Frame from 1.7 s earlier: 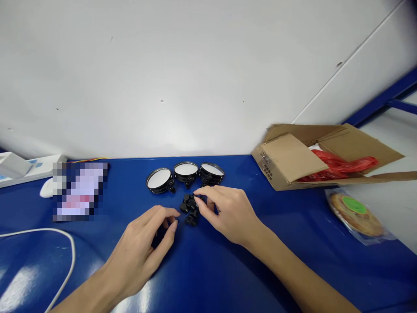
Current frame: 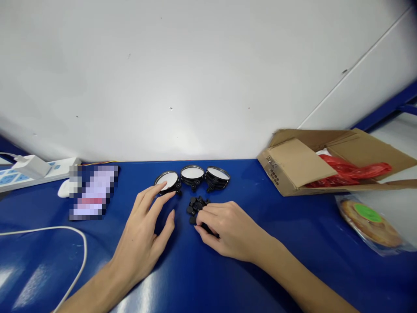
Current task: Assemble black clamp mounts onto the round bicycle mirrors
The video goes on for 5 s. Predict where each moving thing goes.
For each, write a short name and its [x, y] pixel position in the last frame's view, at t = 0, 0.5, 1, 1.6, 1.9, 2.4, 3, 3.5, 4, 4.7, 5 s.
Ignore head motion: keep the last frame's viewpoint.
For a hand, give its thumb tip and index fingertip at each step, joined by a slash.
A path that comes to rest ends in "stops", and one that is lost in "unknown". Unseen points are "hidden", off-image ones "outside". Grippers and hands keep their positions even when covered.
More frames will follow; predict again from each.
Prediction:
round bicycle mirror: [167, 181] [167, 181] [167, 181] [167, 181] [166, 180] [190, 193] [182, 233] [169, 221] [173, 226] [168, 230] [166, 230]
black clamp mount: hidden hidden hidden hidden hidden hidden hidden [203, 216] [198, 223] stops
left hand: [169, 211]/[177, 195] [176, 220]/[187, 219] [185, 238]/[197, 242] [171, 210]/[174, 190] [176, 216]/[175, 187] [186, 253]/[190, 210] [187, 236]/[190, 202] [179, 222]/[179, 197] [181, 230]/[187, 205] [171, 227]/[187, 220] [170, 230]/[185, 220]
right hand: [199, 223]/[203, 231] [206, 201]/[198, 196] [203, 204]/[196, 198] [202, 206]/[195, 202] [202, 207]/[195, 204] [200, 198]/[200, 216] [192, 212]/[196, 230] [197, 219]/[200, 217] [195, 231]/[205, 227] [187, 233]/[192, 223] [186, 232]/[189, 224]

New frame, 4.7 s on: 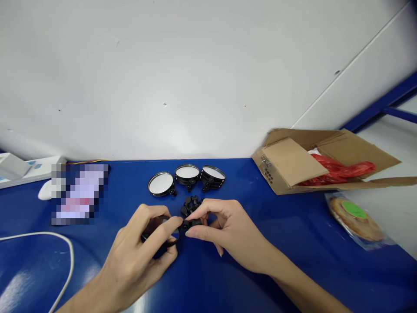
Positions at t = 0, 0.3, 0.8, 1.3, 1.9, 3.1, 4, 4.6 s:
round bicycle mirror: [162, 234] [159, 234] [166, 236] [164, 232] [167, 229] [173, 255] stops
round bicycle mirror: [160, 183] [160, 183] [160, 183] [160, 183] [160, 183] [160, 183] [191, 195] [169, 230]
black clamp mount: [192, 224] [191, 223] [191, 225] [187, 221] [191, 234] [189, 257] stops
left hand: [165, 231]/[182, 223] [164, 233]/[180, 223] [165, 236]/[183, 223] [171, 237]/[176, 213] [175, 236]/[172, 212] [174, 223]/[173, 196] [180, 242]/[200, 214] [170, 232]/[184, 207]
right hand: [182, 237]/[187, 226] [181, 236]/[185, 227] [178, 236]/[185, 230] [178, 234]/[174, 220] [190, 237]/[191, 236] [190, 225]/[190, 224] [198, 202]/[206, 226] [188, 225]/[199, 244]

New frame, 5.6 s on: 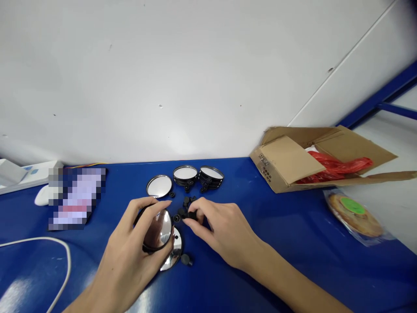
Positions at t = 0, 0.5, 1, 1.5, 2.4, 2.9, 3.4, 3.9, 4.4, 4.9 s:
round bicycle mirror: [170, 255] [170, 255] [170, 255] [170, 255] [170, 255] [170, 255] [167, 252] [164, 249] [162, 247] [160, 254]
round bicycle mirror: [157, 230] [158, 230] [159, 234] [161, 236] [162, 234] [162, 233] [167, 242] [173, 240] [188, 239] [190, 239]
black clamp mount: [187, 259] [187, 259] [187, 259] [187, 259] [187, 259] hidden hidden hidden hidden [177, 285]
black clamp mount: [191, 216] [189, 226] [189, 228] [189, 230] [186, 232] [184, 251] [186, 270] [188, 268] [204, 267] [205, 265]
left hand: [163, 225]/[170, 203] [164, 228]/[175, 212] [159, 232]/[180, 223] [162, 235]/[180, 224] [167, 233]/[172, 207] [171, 237]/[173, 207] [176, 243]/[164, 191] [174, 245]/[165, 192] [175, 250]/[176, 223] [166, 268]/[175, 225]
right hand: [187, 221]/[190, 218] [178, 235]/[185, 224] [176, 240]/[185, 228] [175, 241]/[183, 232] [187, 232]/[181, 227] [181, 274]/[181, 246] [181, 286]/[165, 216] [189, 282]/[170, 214] [208, 294]/[185, 226] [206, 286]/[190, 229]

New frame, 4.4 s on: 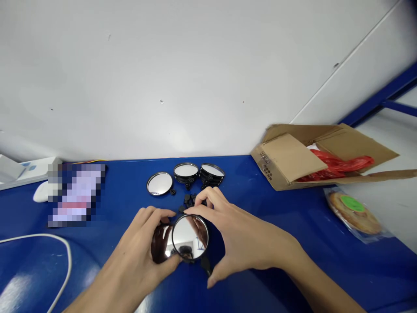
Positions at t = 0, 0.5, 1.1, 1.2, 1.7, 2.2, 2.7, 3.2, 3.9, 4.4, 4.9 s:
round bicycle mirror: [164, 244] [162, 251] [158, 258] stops
round bicycle mirror: [190, 237] [191, 237] [194, 235] [196, 234] [183, 230] stops
round bicycle mirror: [160, 183] [160, 183] [160, 183] [160, 183] [160, 183] [159, 188] [158, 189] [148, 196] [145, 199] stops
black clamp mount: hidden hidden hidden hidden hidden [209, 217] [204, 245] [196, 255] [178, 294] [178, 283] [190, 253]
left hand: [176, 247]/[177, 220] [167, 264]/[176, 223] [170, 221]/[168, 215] [164, 209]/[162, 206] [165, 210]/[169, 192] [163, 209]/[163, 205] [156, 207]/[171, 188] [156, 204]/[163, 192] [155, 204]/[153, 186] [155, 198]/[143, 175] [152, 197]/[152, 185]
right hand: [210, 290]/[186, 223] [208, 282]/[191, 226] [208, 284]/[200, 230] [208, 283]/[202, 229] [210, 220]/[210, 215] [213, 218]/[211, 220] [205, 254]/[204, 247] [194, 270]/[194, 255] outside/[176, 299] [171, 310]/[173, 286] [183, 268]/[185, 255]

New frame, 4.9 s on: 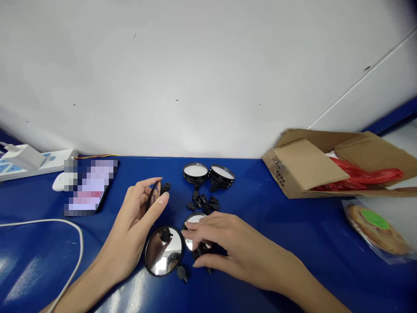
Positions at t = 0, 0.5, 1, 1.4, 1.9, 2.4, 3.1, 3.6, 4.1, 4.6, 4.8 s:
round bicycle mirror: [154, 196] [165, 227] [165, 229] [163, 225] [167, 229] [170, 229] [169, 230] [171, 231] [172, 233] [170, 228] [174, 232]
black clamp mount: [198, 254] [205, 250] [203, 245] [203, 243] [208, 217] [202, 220] [197, 219] [196, 221] [194, 224] [194, 222] [199, 228]
left hand: [163, 195]/[162, 183] [180, 219]/[177, 222] [186, 226]/[175, 229] [184, 219]/[171, 226] [190, 231]/[186, 215] [191, 231]/[184, 211] [184, 227]/[181, 214] [182, 230]/[185, 219] [188, 233]/[181, 221] [189, 233]/[177, 211] [186, 238]/[181, 212]
right hand: [191, 268]/[193, 255] [200, 264]/[203, 253] [198, 254]/[202, 248] [198, 253]/[203, 249] [202, 221]/[204, 218] [202, 211]/[201, 218] [196, 218]/[201, 221] [193, 221]/[196, 219] [192, 225]/[200, 226] [192, 229]/[188, 222] [194, 233]/[190, 227]

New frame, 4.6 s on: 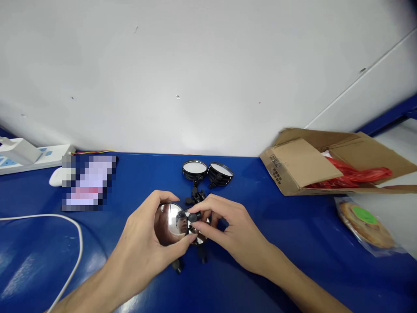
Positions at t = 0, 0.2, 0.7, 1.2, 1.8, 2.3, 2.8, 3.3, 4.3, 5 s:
round bicycle mirror: [171, 223] [174, 227] [181, 209] [183, 209] [212, 223] [230, 226] [227, 227] stops
black clamp mount: [194, 217] [199, 223] [207, 217] [201, 236] [220, 256] [234, 253] [229, 254] [231, 258] stops
left hand: [189, 228]/[177, 207] [186, 233]/[182, 208] [189, 227]/[176, 184] [181, 202]/[183, 190] [187, 215]/[181, 190] [175, 206]/[171, 192] [176, 207]/[174, 194] [178, 208]/[177, 197] [180, 212]/[179, 202] [180, 216]/[181, 207]
right hand: [192, 224]/[188, 218] [194, 228]/[190, 222] [201, 223]/[205, 219] [199, 246]/[200, 202] [218, 270]/[193, 204] [235, 270]/[230, 227] [229, 277]/[234, 238] [222, 194]/[225, 193] [225, 177]/[224, 180] [224, 178]/[221, 175]

